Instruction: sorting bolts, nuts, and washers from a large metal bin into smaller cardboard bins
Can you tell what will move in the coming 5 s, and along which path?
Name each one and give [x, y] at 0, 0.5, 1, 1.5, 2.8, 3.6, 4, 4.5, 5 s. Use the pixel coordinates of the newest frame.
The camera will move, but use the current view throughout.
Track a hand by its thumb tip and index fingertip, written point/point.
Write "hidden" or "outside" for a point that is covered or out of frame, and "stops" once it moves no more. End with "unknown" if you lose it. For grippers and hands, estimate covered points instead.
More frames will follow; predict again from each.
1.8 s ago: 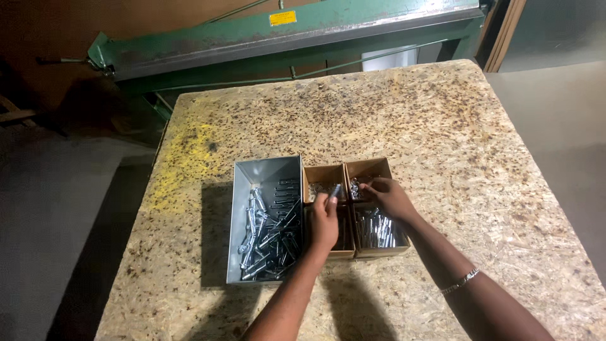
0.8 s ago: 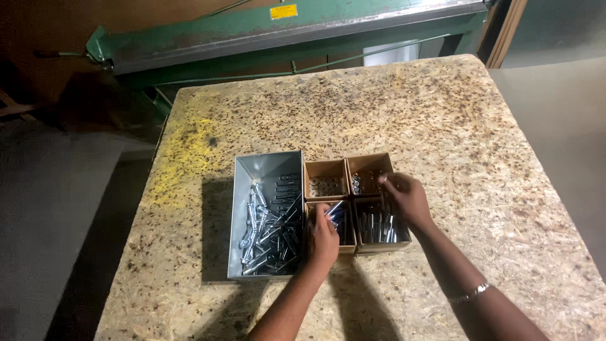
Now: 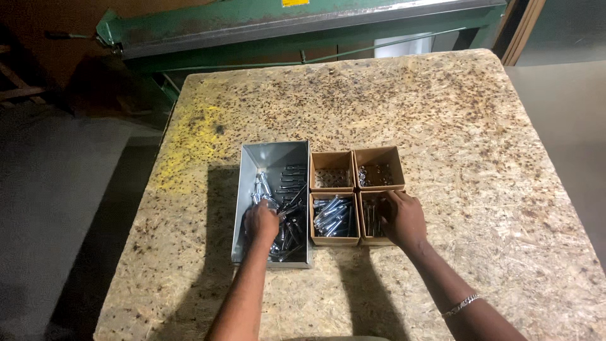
steel bolt: hidden [266, 192] [293, 184] [349, 192] [361, 173] [362, 173] [366, 172] [349, 181] [333, 192]
left hand: [271, 210]/[270, 206] [273, 209]/[276, 204] [294, 191]/[293, 178] [348, 197]/[350, 187] [358, 179]/[357, 177] [362, 177]/[361, 177] [364, 178]/[362, 179] [347, 186]/[348, 185] [335, 194]/[332, 186]
right hand: [384, 221]/[381, 201] [385, 218]/[381, 203] [376, 219]/[375, 193] [353, 187]/[350, 191] [373, 155]/[369, 155] [373, 158]/[370, 160] [374, 164]/[372, 157] [355, 170]/[356, 168] [337, 181]/[332, 181]

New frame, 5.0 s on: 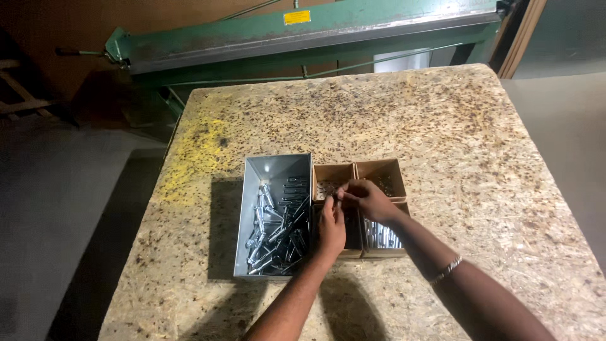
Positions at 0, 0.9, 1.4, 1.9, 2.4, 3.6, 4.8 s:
steel bolt: hidden hidden hidden [293, 195] [362, 187] stops
left hand: [337, 205]/[334, 197] [272, 222]/[262, 216] [266, 226]/[264, 224] [289, 207]/[293, 197] [348, 195]/[356, 190] [355, 198]/[358, 192] [356, 198]/[358, 193]
right hand: [338, 192]/[334, 192] [381, 218]/[381, 205] [380, 219]/[381, 206] [380, 215]/[381, 204] [365, 178]/[369, 186] [370, 174]/[368, 168] [374, 177]/[372, 163]

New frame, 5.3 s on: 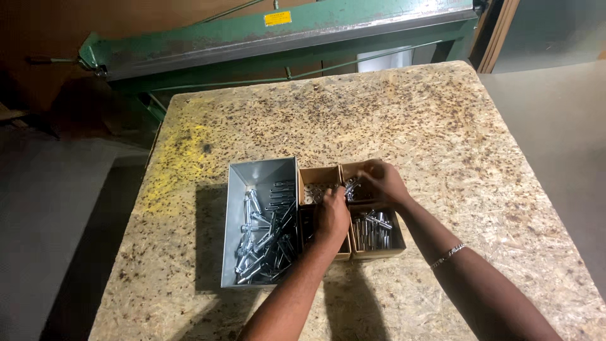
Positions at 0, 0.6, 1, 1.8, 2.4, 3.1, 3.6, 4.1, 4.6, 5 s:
steel bolt: [347, 189] [332, 194] [321, 202] hidden hidden hidden hidden hidden hidden hidden
steel bolt: hidden hidden hidden hidden hidden hidden [264, 195] [344, 193] [349, 189] [345, 188]
left hand: [341, 201]/[344, 197] [324, 206]/[329, 202] [321, 213]/[319, 203] [322, 235]/[315, 224] [317, 239]/[326, 226] [263, 217]/[257, 216] [272, 203]/[262, 191] [341, 197]/[342, 190] [345, 195]/[348, 192] [343, 196]/[348, 192]
right hand: [358, 175]/[356, 167] [339, 184]/[337, 180] [320, 191]/[319, 188] [364, 214]/[367, 214] [365, 213]/[369, 214] [368, 210]/[370, 212] [370, 211]/[373, 210] [347, 180]/[353, 189] [357, 184]/[354, 183] [360, 180]/[354, 178]

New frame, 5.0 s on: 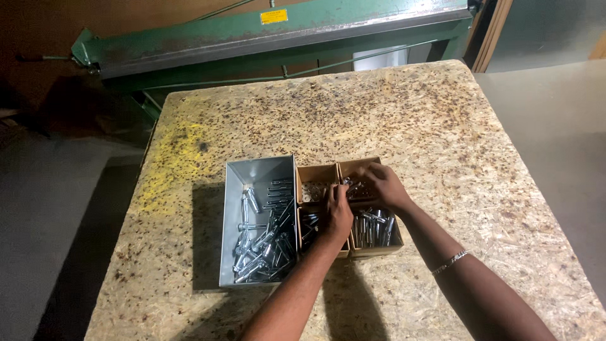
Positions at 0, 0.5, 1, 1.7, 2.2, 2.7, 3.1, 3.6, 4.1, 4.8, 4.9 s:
steel bolt: [345, 187] [345, 186] [346, 187] [319, 211] [324, 219] hidden hidden hidden hidden hidden hidden
steel bolt: hidden hidden hidden hidden hidden hidden [250, 195] [267, 194] [342, 194] stops
left hand: [343, 195]/[347, 191] [343, 195]/[347, 190] [344, 195]/[348, 192] [324, 213]/[317, 204] [316, 229]/[320, 221] [263, 215]/[263, 208] [254, 207]/[251, 203] [272, 210]/[270, 207] [330, 205]/[330, 198] [336, 197]/[337, 199] [336, 198]/[336, 199]
right hand: [359, 179]/[353, 177] [356, 177]/[354, 177] [350, 185]/[350, 185] [321, 201]/[320, 204] [366, 210]/[369, 204] [372, 216]/[371, 203] [372, 218]/[371, 206] [370, 211]/[370, 207] [348, 181]/[354, 193] [356, 176]/[357, 176] [353, 179]/[352, 177]

